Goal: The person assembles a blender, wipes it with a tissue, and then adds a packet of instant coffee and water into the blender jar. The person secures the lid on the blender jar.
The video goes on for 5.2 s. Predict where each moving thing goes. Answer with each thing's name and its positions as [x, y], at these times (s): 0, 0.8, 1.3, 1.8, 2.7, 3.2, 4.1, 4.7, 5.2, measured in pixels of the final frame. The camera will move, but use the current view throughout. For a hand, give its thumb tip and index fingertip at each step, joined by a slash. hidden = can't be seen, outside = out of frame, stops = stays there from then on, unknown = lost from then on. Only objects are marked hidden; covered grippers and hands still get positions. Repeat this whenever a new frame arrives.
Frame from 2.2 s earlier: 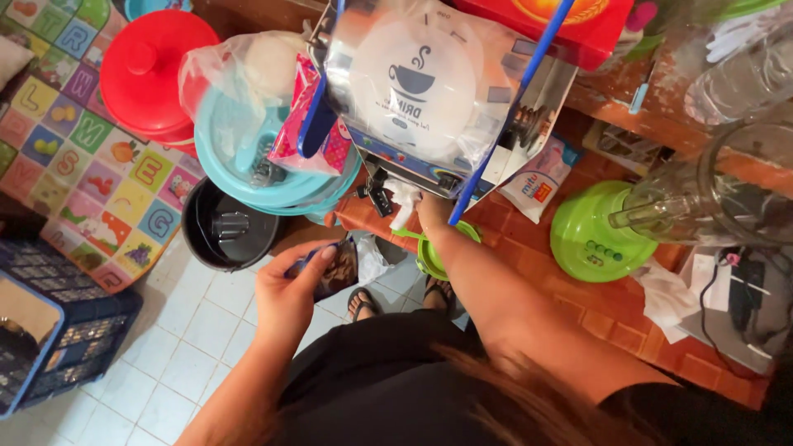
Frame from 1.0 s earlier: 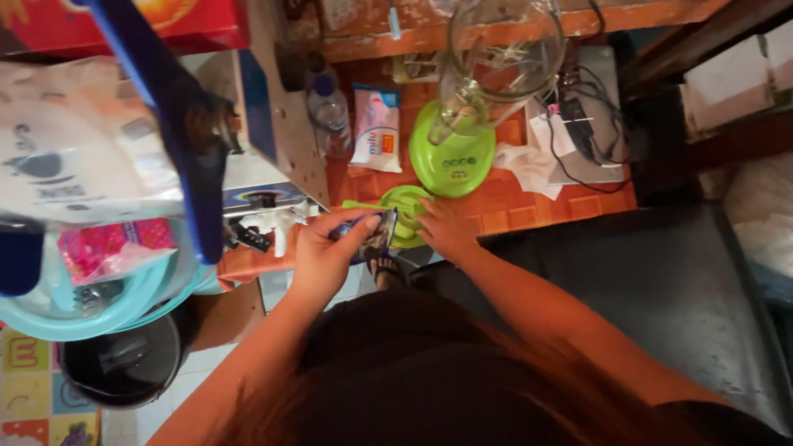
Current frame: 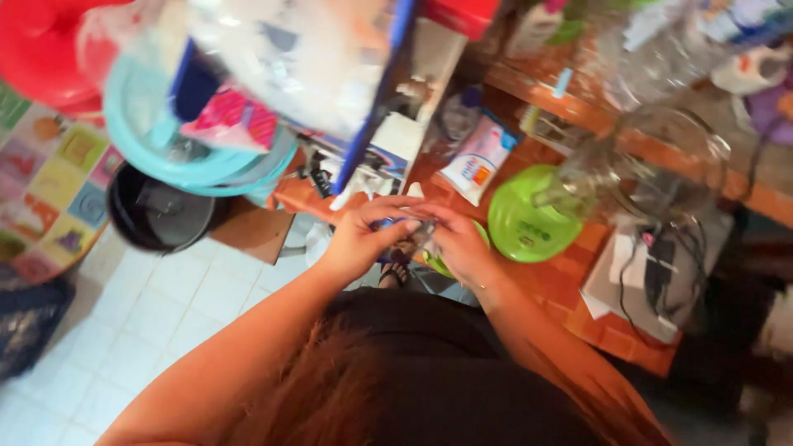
blue instant coffee sachet: [406, 232] [194, 275] outside outside outside outside outside outside outside
clear plastic mug: hidden hidden hidden hidden [146, 226] [156, 234] [126, 214] [104, 200] [2, 155]
white tissue: [416, 196] [325, 181] [288, 153] stops
left hand: [409, 229]/[416, 220] [195, 259]/[204, 246] outside outside outside outside outside outside outside
right hand: [429, 231]/[417, 215] [345, 199]/[354, 165] [222, 243]/[222, 228] [39, 193]/[32, 190] [174, 216]/[162, 202] [176, 220]/[178, 222] [190, 204]/[200, 204] [153, 194]/[163, 206] [83, 175]/[86, 176]

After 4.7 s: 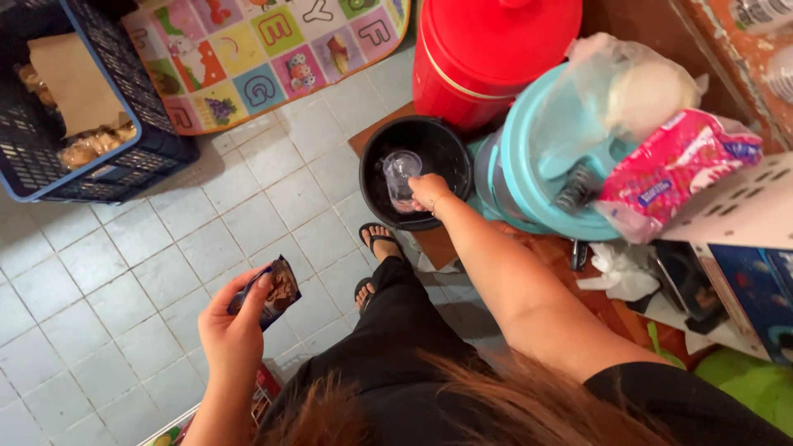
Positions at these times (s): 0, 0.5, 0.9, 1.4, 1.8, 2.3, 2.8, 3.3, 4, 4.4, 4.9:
blue instant coffee sachet: [275, 291] [337, 232] [411, 202] [414, 209] [448, 278] [607, 334] [594, 325] stops
clear plastic mug: [403, 178] [443, 138] [455, 129] [450, 147] [458, 129] [453, 154] [432, 165] [457, 146] [523, 167] [699, 300] outside
white tissue: [623, 270] [623, 270] [623, 270] [623, 270] [623, 270] [623, 270] [631, 269] [496, 271] [458, 199] [619, 289] outside
left hand: [264, 280]/[265, 271] [334, 226]/[335, 223] [416, 195]/[417, 195] [421, 205]/[423, 203] [463, 280]/[463, 271] [617, 334]/[613, 324] [627, 314]/[624, 283] [471, 255]/[480, 259] [432, 177]/[470, 142] [601, 236]/[654, 253] outside
right hand: [413, 181]/[412, 195] [439, 169]/[439, 170] [438, 193]/[460, 188] [434, 207]/[458, 203] [442, 184]/[463, 187] [450, 209]/[472, 210] [435, 220]/[455, 219] [463, 192]/[472, 199] [537, 225]/[529, 235] [693, 369]/[679, 371] outside

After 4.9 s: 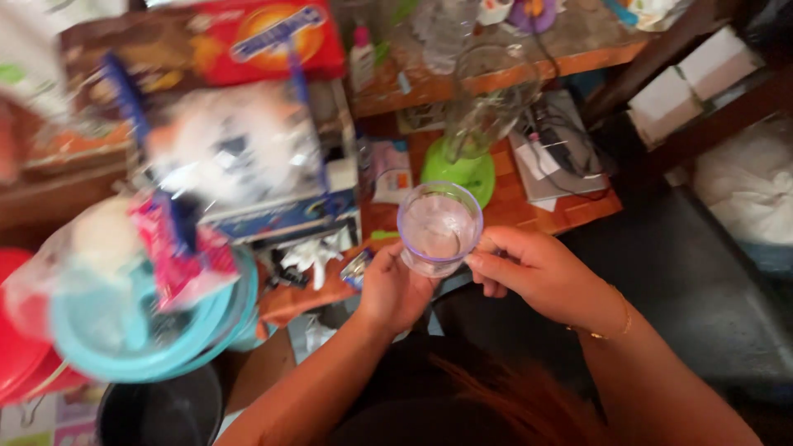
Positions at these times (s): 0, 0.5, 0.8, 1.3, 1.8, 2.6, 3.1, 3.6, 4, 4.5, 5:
clear plastic mug: [440, 228] [558, 116] [562, 97] [553, 96] [555, 95] [547, 82] [547, 90] [540, 88] [471, 191] [163, 380] [125, 427]
white tissue: [428, 254] [535, 173] [546, 164] [552, 161] [559, 158] [573, 156] [578, 155] [560, 161] [455, 219] [184, 428] outside
left hand: [404, 239]/[437, 220] [508, 155]/[535, 146] [518, 146]/[544, 138] [526, 144]/[555, 136] [533, 136]/[566, 131] [534, 122]/[573, 117] [535, 118]/[578, 116] [523, 131]/[554, 126] [430, 208]/[452, 196] outside outside
right hand: [475, 261]/[479, 276] [594, 133]/[591, 153] [594, 94]/[596, 119] [578, 73]/[586, 97] [577, 63]/[583, 83] [553, 40]/[557, 55] [546, 48]/[555, 61] [564, 46]/[564, 63] [517, 189]/[508, 198] [206, 360]/[212, 368] [140, 411]/[147, 407]

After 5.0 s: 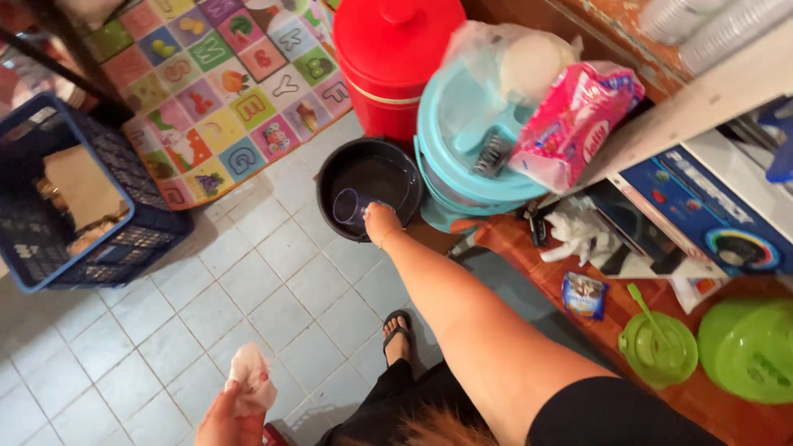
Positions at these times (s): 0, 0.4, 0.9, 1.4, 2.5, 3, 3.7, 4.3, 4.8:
blue instant coffee sachet: [584, 295] [584, 295] [584, 295] [584, 295] [707, 345] outside outside outside outside
white tissue: [252, 378] [308, 289] [406, 266] [390, 265] stops
left hand: [232, 377]/[250, 358] [310, 298]/[319, 296] [406, 263]/[406, 258] [526, 290]/[522, 289] [767, 387]/[746, 383] outside outside outside outside
right hand: [364, 209]/[367, 211] [400, 251]/[401, 239] [553, 400]/[550, 400] [537, 302]/[534, 298] [763, 365]/[745, 334] outside outside outside outside

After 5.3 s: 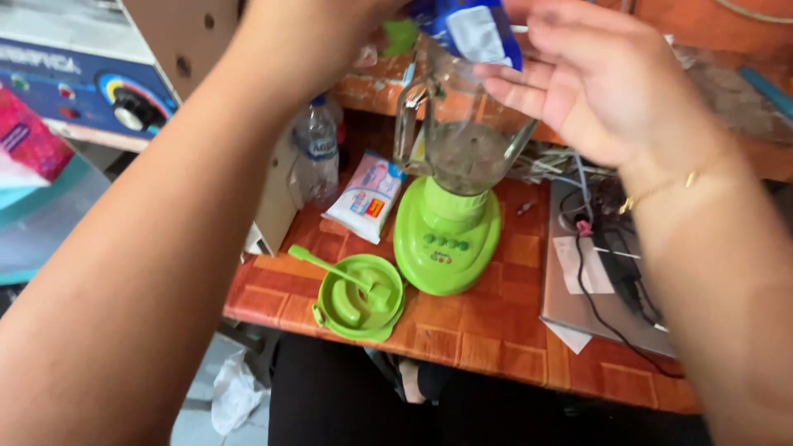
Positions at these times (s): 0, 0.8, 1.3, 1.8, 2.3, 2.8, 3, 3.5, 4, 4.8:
blue instant coffee sachet: [468, 30] [327, 248] [321, 256] stops
green blender lid: [361, 297] [361, 297] [361, 297] [361, 297] [361, 297] [361, 297] [361, 297] [391, 310] [391, 304] [476, 138]
glass blender jar: [471, 124] [471, 124] [471, 124] [471, 124] [544, 143] [530, 119] [527, 108] [487, 141] stops
left hand: [386, 0]/[373, 7] [320, 238]/[308, 240] [324, 253]/[312, 252] [435, 71]/[419, 73] [523, 71]/[481, 38] [508, 71]/[477, 26] [470, 84]/[462, 61] [373, 261]/[374, 251] [367, 290]/[368, 268] [434, 153]/[423, 111]
right hand: [544, 27]/[509, 7] [447, 242]/[443, 246] [492, 224]/[489, 228] [595, 80]/[580, 80] [602, 64]/[585, 57] [596, 49]/[571, 39] [612, 72]/[600, 45] [416, 284]/[414, 272] [391, 351]/[384, 326] [515, 133]/[517, 81]

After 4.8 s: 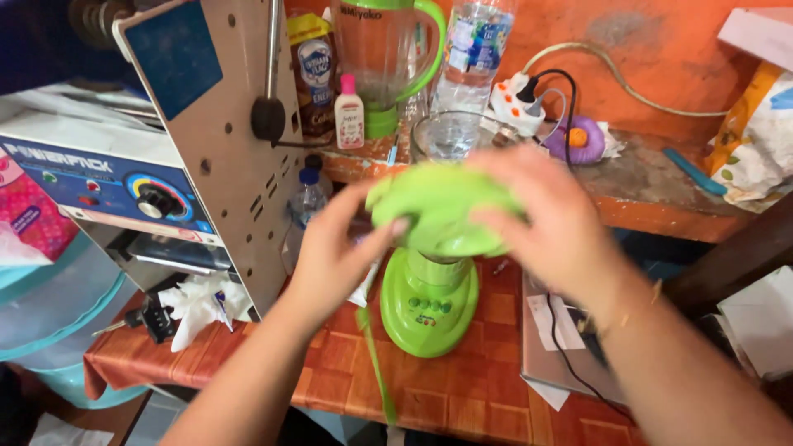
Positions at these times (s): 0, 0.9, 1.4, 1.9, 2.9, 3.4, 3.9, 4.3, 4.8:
green blender lid: [444, 208] [477, 140] [475, 141] [466, 148] stops
green stirring stick: [375, 363] [375, 363] [375, 363] [375, 363] [504, 64] [500, 50] [465, 182] [491, 94] [491, 99]
left hand: [407, 228]/[396, 188] [452, 127]/[408, 117] [438, 121]/[434, 113] [392, 213]/[387, 185] unknown
right hand: [480, 212]/[479, 168] [473, 99]/[460, 94] [476, 105]/[464, 100] [485, 193]/[484, 193] [495, 38]/[489, 35] [491, 58]/[480, 57] [491, 116]/[487, 106] [510, 114]/[494, 104] [515, 118]/[495, 117]

